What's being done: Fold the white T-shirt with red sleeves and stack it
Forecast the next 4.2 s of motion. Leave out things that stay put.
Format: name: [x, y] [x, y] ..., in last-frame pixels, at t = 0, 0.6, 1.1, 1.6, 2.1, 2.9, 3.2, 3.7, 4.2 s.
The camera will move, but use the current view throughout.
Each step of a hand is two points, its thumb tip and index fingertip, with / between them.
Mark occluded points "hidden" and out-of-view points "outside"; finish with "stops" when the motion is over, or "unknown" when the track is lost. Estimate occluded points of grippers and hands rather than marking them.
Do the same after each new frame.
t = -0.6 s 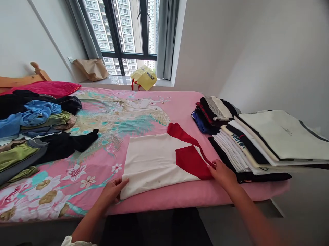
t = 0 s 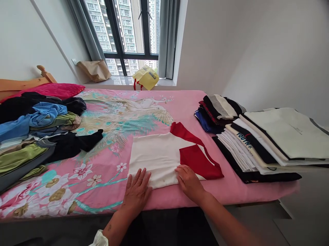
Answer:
white T-shirt with red sleeves: [171, 157] [168, 158] [165, 156] [165, 153] [165, 157] [171, 162] [171, 162] [167, 163] [174, 160]
left hand: [147, 187]/[150, 175] [156, 182]/[158, 170] [184, 161]/[179, 160] [185, 158]/[182, 155] [182, 172]/[184, 162] [131, 157]/[131, 151] [136, 140]/[136, 137] [137, 139]/[136, 139] [137, 137]/[136, 137]
right hand: [181, 177]/[176, 172] [198, 160]/[195, 156] [215, 162]/[218, 168] [219, 167]/[218, 171] [198, 163]/[195, 165] [181, 157]/[178, 154] [161, 159]/[157, 153] [149, 143]/[148, 136] [177, 128]/[178, 123]

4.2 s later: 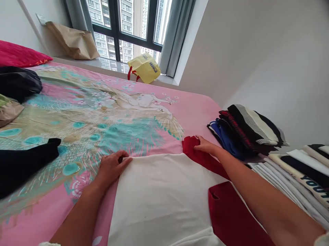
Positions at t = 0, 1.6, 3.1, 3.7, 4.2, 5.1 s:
white T-shirt with red sleeves: [185, 198] [196, 234] [179, 216] [182, 227] [178, 215] [177, 219]
left hand: [130, 159]/[127, 157] outside/[106, 237] unknown
right hand: [194, 147]/[194, 137] [287, 237]/[273, 227] [235, 170]/[235, 167] [243, 189]/[235, 177] [266, 225]/[270, 233] [234, 171]/[228, 163]

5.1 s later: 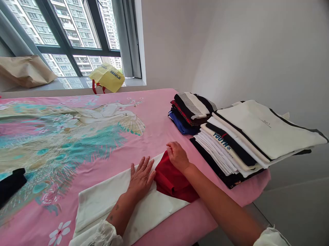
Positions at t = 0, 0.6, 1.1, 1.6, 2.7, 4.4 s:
white T-shirt with red sleeves: [141, 198] [141, 200] [144, 196] [144, 196] [147, 204] [182, 184]
left hand: [155, 174]/[153, 163] [155, 184]/[163, 181] [159, 188]/[164, 185] [169, 194]/[169, 193] [102, 230]/[102, 207] unknown
right hand: [170, 150]/[168, 146] [194, 174]/[187, 170] [196, 183]/[191, 179] [198, 184]/[190, 179] [143, 197]/[146, 177] [196, 192]/[184, 186]

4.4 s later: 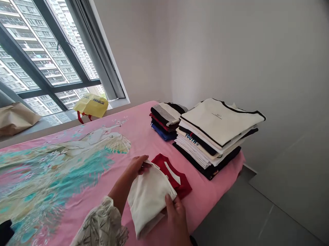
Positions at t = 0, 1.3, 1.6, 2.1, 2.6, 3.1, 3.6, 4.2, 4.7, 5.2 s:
white T-shirt with red sleeves: [157, 191] [156, 191] [154, 192] [157, 193] [158, 193] [135, 214] [141, 223] [139, 229] outside [143, 241]
right hand: [167, 195]/[161, 192] [158, 178]/[160, 168] [153, 179]/[156, 168] [162, 168]/[159, 158] [159, 164]/[157, 162] [171, 184]/[167, 187] [135, 235]/[131, 216] [154, 237]/[158, 233] [155, 219]/[157, 214] [157, 201]/[158, 198]

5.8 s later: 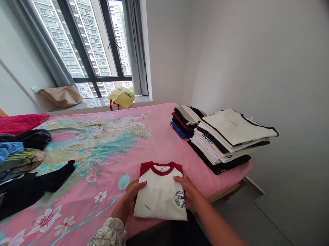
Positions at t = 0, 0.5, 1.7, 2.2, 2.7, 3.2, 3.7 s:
white T-shirt with red sleeves: [161, 191] [190, 169] [232, 122] [233, 121] [235, 115] [232, 123] [228, 124]
left hand: [147, 184]/[150, 181] [177, 152]/[179, 147] [213, 106]/[210, 108] [216, 107]/[210, 111] [225, 102]/[219, 106] [217, 109]/[210, 113] [237, 132]/[223, 117]
right hand: [172, 177]/[172, 176] [218, 164]/[208, 156] [250, 123]/[252, 122] [256, 119]/[255, 119] [259, 112]/[260, 111] [259, 120]/[263, 118] [224, 117]/[227, 113]

